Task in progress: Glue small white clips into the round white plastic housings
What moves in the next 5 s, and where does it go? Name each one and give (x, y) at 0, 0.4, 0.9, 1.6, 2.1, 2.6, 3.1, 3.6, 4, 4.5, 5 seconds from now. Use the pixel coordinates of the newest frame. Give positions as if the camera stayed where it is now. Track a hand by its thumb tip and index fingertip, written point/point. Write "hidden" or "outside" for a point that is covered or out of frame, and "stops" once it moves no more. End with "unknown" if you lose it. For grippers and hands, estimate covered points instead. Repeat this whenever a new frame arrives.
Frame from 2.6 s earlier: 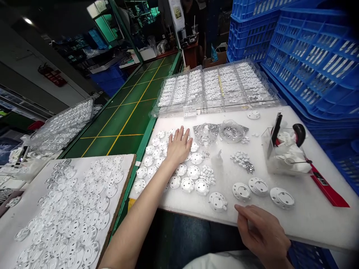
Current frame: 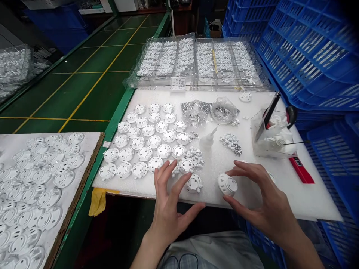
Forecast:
round white plastic housing: (227, 185) (225, 217) (207, 183) (208, 181) (207, 179) (206, 180) (206, 182) (204, 178) (202, 176) (199, 179) (199, 180)
small white clip: hidden hidden hidden hidden (223, 139) (225, 163) (221, 168) (221, 169) (228, 157) hidden hidden
left hand: (199, 196)/(192, 175) (223, 220)/(234, 209) (205, 178)/(211, 176) (206, 177)/(212, 175) (206, 176)/(209, 177) (206, 179)/(206, 177) (206, 181)/(205, 178) (204, 179)/(204, 174) (203, 179)/(203, 174) (204, 180)/(198, 175) (201, 180)/(200, 177)
right hand: (227, 188)/(234, 161) (228, 235)/(224, 178) (243, 157)/(244, 158) (224, 141)/(220, 140) (225, 138)/(223, 139) (225, 163)/(224, 161) (218, 170)/(215, 168) (218, 172)/(220, 168) (226, 160)/(225, 159) (230, 140)/(227, 138) (208, 144)/(210, 134)

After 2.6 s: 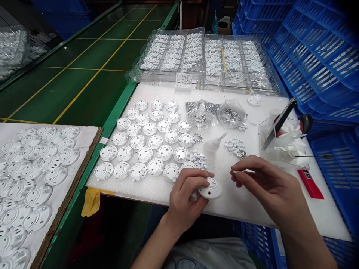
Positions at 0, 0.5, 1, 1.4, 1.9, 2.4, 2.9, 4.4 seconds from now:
round white plastic housing: (210, 189) (211, 192) (208, 187) (206, 185) (202, 187) (201, 189) (203, 190) (205, 189)
small white clip: (233, 172) (228, 178) (228, 179) (235, 166) hidden hidden hidden hidden
left hand: (211, 188)/(212, 187) (212, 193)/(211, 187) (209, 188)/(210, 183) (208, 187)/(208, 183) (208, 189)/(203, 184) (206, 189)/(205, 186) (205, 189)/(207, 187) (210, 189)/(211, 188)
right hand: (233, 173)/(231, 170) (225, 180)/(222, 178) (225, 182)/(227, 178) (234, 168)/(232, 167) (236, 146)/(234, 143) (214, 149)/(217, 138) (237, 141)/(242, 134) (231, 180)/(232, 183)

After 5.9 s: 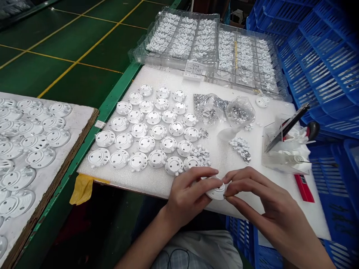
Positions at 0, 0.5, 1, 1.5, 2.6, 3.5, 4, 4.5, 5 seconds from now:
round white plastic housing: (216, 190) (216, 190) (217, 193) (226, 209) (213, 217) (208, 185) (207, 182) (214, 192) (220, 199)
translucent glue squeeze bottle: (225, 140) (225, 140) (225, 140) (225, 140) (243, 138) (282, 154) (280, 188) (269, 174) (258, 184)
left hand: (218, 189)/(223, 186) (215, 185)/(224, 186) (222, 191)/(226, 188) (234, 238)/(238, 200) (210, 225)/(209, 204) (209, 186)/(206, 175) (209, 182)/(205, 174) (228, 213)/(213, 179) (231, 221)/(229, 189)
right hand: (226, 193)/(228, 200) (226, 190)/(229, 198) (229, 194)/(227, 193) (238, 203)/(234, 204) (236, 139)/(241, 144) (306, 143)/(267, 161) (266, 178)/(258, 195) (293, 179)/(240, 170) (276, 191)/(226, 183)

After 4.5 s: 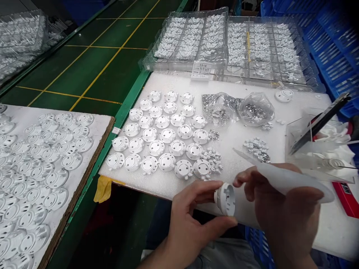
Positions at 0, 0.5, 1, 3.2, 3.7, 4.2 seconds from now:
round white plastic housing: (225, 200) (232, 207) (222, 198) (212, 183) stops
translucent glue squeeze bottle: (292, 183) (277, 194) (287, 199) hidden hidden (295, 184)
left hand: (242, 224)/(223, 185) (246, 233)/(242, 198) (220, 200)/(218, 183) (210, 176)/(217, 178) stops
right hand: (325, 192)/(255, 177) (300, 205)/(240, 189) (310, 209)/(247, 188) unknown

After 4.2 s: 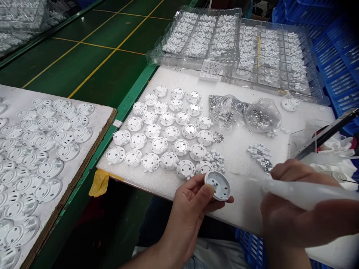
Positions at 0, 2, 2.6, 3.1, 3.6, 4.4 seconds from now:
round white plastic housing: (217, 186) (269, 220) (268, 219) (270, 220) (282, 241) (216, 174)
translucent glue squeeze bottle: (311, 196) (254, 142) (254, 142) (254, 142) (254, 142) (317, 142)
left hand: (216, 180)/(219, 182) (271, 210)/(267, 215) (269, 209)/(267, 216) (275, 212)/(269, 216) (280, 245)/(277, 216) (218, 172)/(223, 173)
right hand: (349, 199)/(289, 204) outside outside unknown

